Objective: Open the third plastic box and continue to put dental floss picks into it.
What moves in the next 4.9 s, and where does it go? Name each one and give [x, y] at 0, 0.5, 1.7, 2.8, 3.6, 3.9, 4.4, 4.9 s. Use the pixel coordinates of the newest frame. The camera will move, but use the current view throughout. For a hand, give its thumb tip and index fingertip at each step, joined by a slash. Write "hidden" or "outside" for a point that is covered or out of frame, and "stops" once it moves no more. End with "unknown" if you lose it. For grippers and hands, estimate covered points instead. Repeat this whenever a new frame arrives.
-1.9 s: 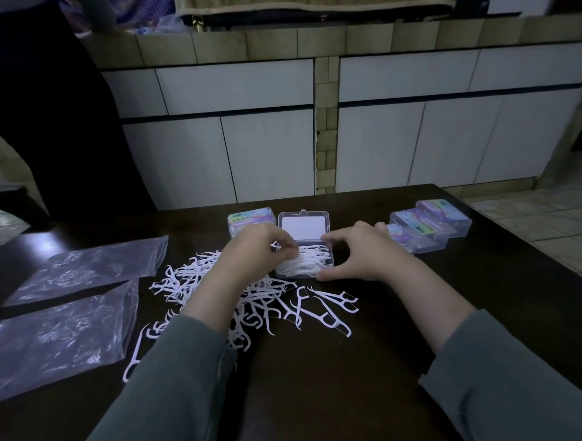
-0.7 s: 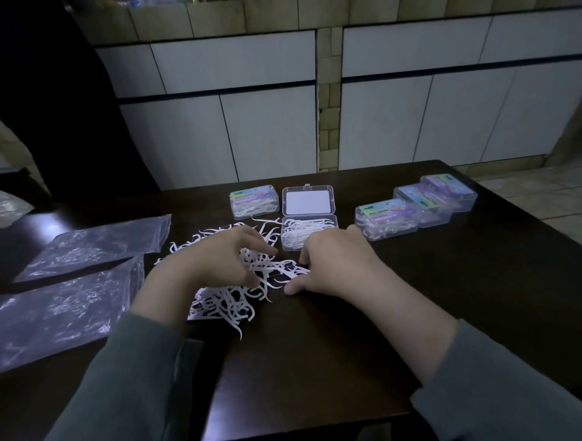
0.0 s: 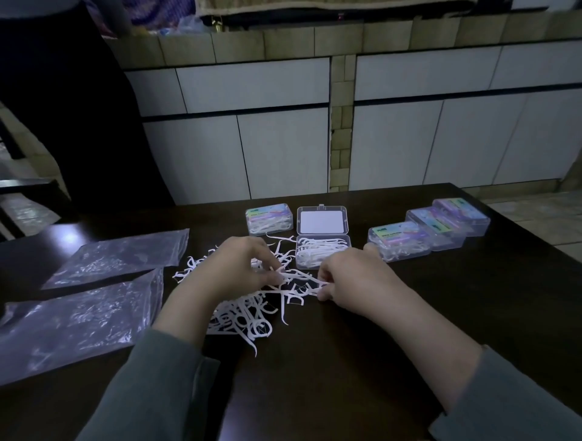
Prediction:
small bunch of white floss picks: [296, 277] [299, 227] [333, 241] [318, 248] [330, 246] hidden hidden hidden
left hand: [289, 277]/[287, 273] [287, 231]/[277, 243] [333, 238]/[330, 227] [308, 230]/[311, 220] [327, 243]/[329, 239] [274, 250]/[287, 241] [263, 276]/[274, 262] [266, 263]/[271, 255]
right hand: [312, 288]/[320, 279] [321, 222]/[322, 216] [331, 258]/[334, 221] [329, 262]/[330, 225] [332, 261]/[339, 225] [295, 258]/[306, 234] [285, 277]/[290, 273] [293, 276]/[300, 266]

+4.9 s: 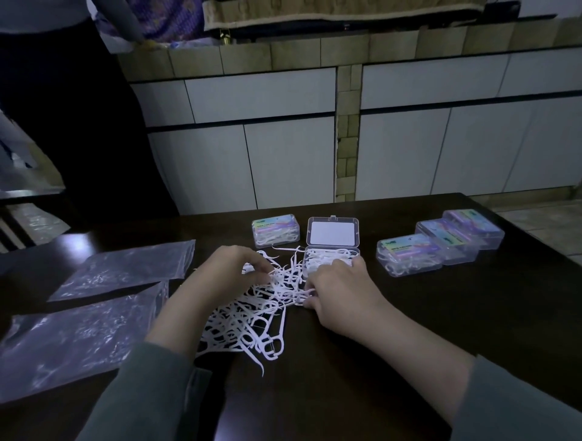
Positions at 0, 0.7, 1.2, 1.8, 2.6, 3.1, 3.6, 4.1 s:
a few white floss picks: [271, 275] [267, 239] [306, 217] [330, 229] [324, 248] [328, 258] hidden hidden
left hand: [273, 277]/[277, 269] [270, 240]/[273, 234] [305, 201]/[304, 197] [327, 207]/[326, 207] [315, 236]/[315, 238] [311, 247]/[316, 245] [308, 246]/[312, 250] [363, 274]/[336, 271]
right hand: [300, 291]/[307, 280] [308, 266]/[304, 257] [338, 234]/[334, 228] [338, 277]/[347, 237] [340, 276]/[349, 237] stops

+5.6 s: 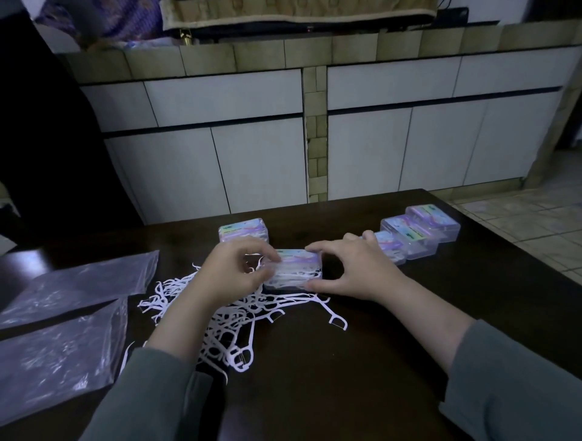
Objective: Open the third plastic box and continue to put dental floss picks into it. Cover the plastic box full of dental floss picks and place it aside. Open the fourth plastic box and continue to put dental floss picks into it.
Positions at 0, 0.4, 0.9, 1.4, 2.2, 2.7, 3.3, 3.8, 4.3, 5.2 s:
clear plastic floss box: [293, 269] [297, 264] [304, 265] [301, 245] [285, 239] stops
clear plastic floss box: [387, 248] [387, 248] [373, 256] [346, 243] [336, 232] stops
clear plastic floss box: [409, 236] [409, 236] [409, 236] [409, 236] [415, 236] [392, 245] [383, 271] [356, 271] [344, 276] [342, 283]
left hand: [275, 268]/[283, 262] [298, 279]/[297, 266] [306, 276]/[306, 260] [308, 250]/[301, 235] [411, 245]/[401, 222] [409, 249]/[385, 249] [386, 282]/[379, 259] [368, 284]/[352, 264] [335, 241]/[330, 243] [321, 262]/[319, 240]
right hand: [303, 278]/[304, 237] [307, 273]/[308, 238] [344, 272]/[341, 231] [339, 248]/[335, 222] [424, 240]/[433, 219] [411, 264]/[405, 251] [391, 290]/[385, 243] [361, 286]/[355, 240] [353, 289]/[360, 236] [346, 296]/[351, 251]

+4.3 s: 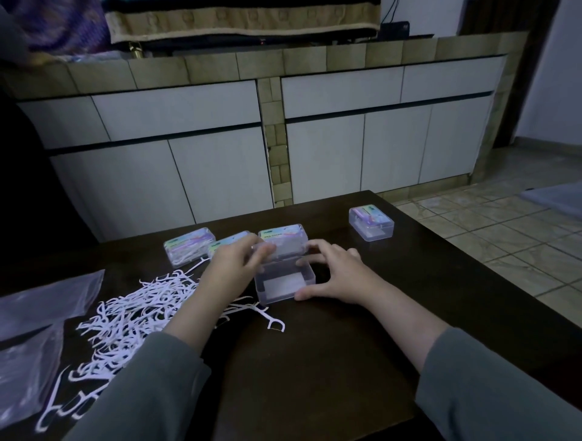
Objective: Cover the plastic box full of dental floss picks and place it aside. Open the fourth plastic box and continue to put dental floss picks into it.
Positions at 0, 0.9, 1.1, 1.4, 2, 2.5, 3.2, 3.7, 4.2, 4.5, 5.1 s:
clear plastic floss box: [285, 279] [283, 285] [282, 291] stops
pile of white floss picks: [141, 323] [141, 323] [141, 323] [141, 323] [160, 325] [160, 328] [152, 342] [142, 345] [132, 349] [146, 340] [146, 340]
small bunch of white floss picks: hidden hidden hidden hidden hidden hidden hidden hidden [128, 311] [126, 303] [116, 279]
small bunch of white floss picks: hidden hidden hidden hidden hidden hidden hidden hidden [155, 309] [161, 297] [175, 272]
left hand: [274, 247]/[271, 249] [264, 268]/[264, 247] [261, 272]/[263, 256] [263, 269]/[259, 245] [108, 300]/[137, 280] [89, 315]/[122, 290] [151, 316]/[165, 288] [149, 330]/[150, 303] [137, 320]/[138, 306] [138, 303]/[131, 305] [133, 279]/[125, 290]
right hand: [293, 290]/[301, 239] [286, 298]/[292, 254] [285, 305]/[290, 261] [283, 307]/[294, 253] [187, 286]/[195, 266] [174, 273]/[193, 270] [161, 327]/[187, 285] [164, 312]/[183, 287] [162, 304]/[169, 283] [170, 292]/[179, 272] [200, 274]/[202, 267]

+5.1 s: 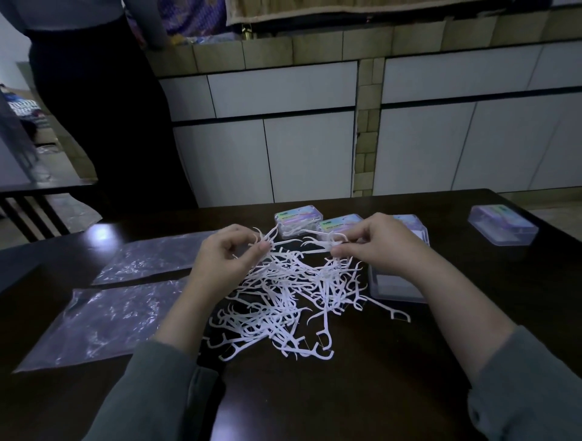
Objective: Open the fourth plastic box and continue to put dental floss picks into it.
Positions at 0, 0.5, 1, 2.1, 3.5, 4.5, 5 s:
clear plastic floss box: [398, 283] [398, 283] [398, 283] [413, 279] [432, 274] stops
small bunch of white floss picks: [267, 239] [327, 221] [388, 210] [413, 274] [402, 281] hidden hidden
small bunch of white floss picks: [323, 242] [398, 234] [412, 270] [418, 283] [418, 283] hidden hidden
left hand: [270, 242]/[265, 251] [325, 224]/[321, 233] [380, 214]/[376, 222] [404, 274]/[398, 271] [363, 263]/[364, 261] [327, 307]/[329, 273] [319, 285]/[317, 271]
right hand: [326, 248]/[325, 242] [389, 241]/[387, 239] [404, 266]/[401, 259] [413, 297]/[404, 250] [389, 299]/[382, 267] [340, 280]/[326, 263] [342, 265]/[341, 273]

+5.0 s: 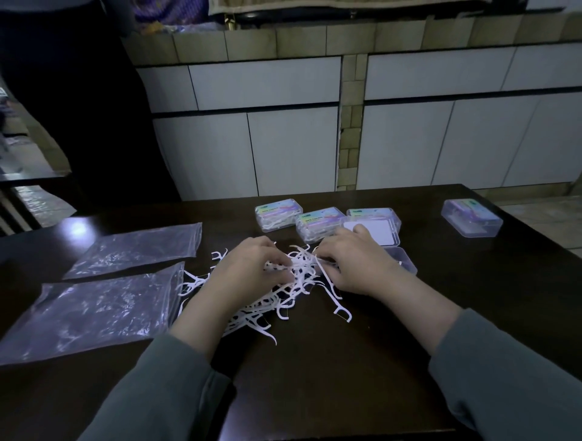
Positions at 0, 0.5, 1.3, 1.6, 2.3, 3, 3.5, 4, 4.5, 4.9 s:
clear plastic floss box: [396, 260] [396, 260] [396, 260] [396, 260] [413, 267] [394, 269] [388, 268] [391, 270] [392, 262] [383, 270]
a few white floss picks: [286, 268] [279, 254] [293, 206] [356, 195] [380, 246] [375, 266] [364, 266] hidden hidden hidden
a few white floss picks: [316, 259] [308, 251] [367, 203] [389, 234] [395, 266] [395, 266] [395, 266] hidden hidden hidden
left hand: [296, 276]/[295, 262] [280, 258]/[283, 257] [292, 218]/[295, 221] [350, 206]/[350, 209] [374, 241]/[371, 240] [361, 257]/[363, 256] [335, 243]/[333, 248] [373, 241]/[373, 238] [396, 262]/[404, 263] [351, 259]/[353, 261]
right hand: [319, 256]/[319, 264] [310, 245]/[305, 243] [352, 208]/[351, 210] [379, 234]/[378, 231] [388, 281]/[383, 237] [372, 282]/[372, 241] [370, 283]/[369, 242] [374, 289]/[366, 242] [376, 293]/[365, 245] [373, 290]/[370, 240]

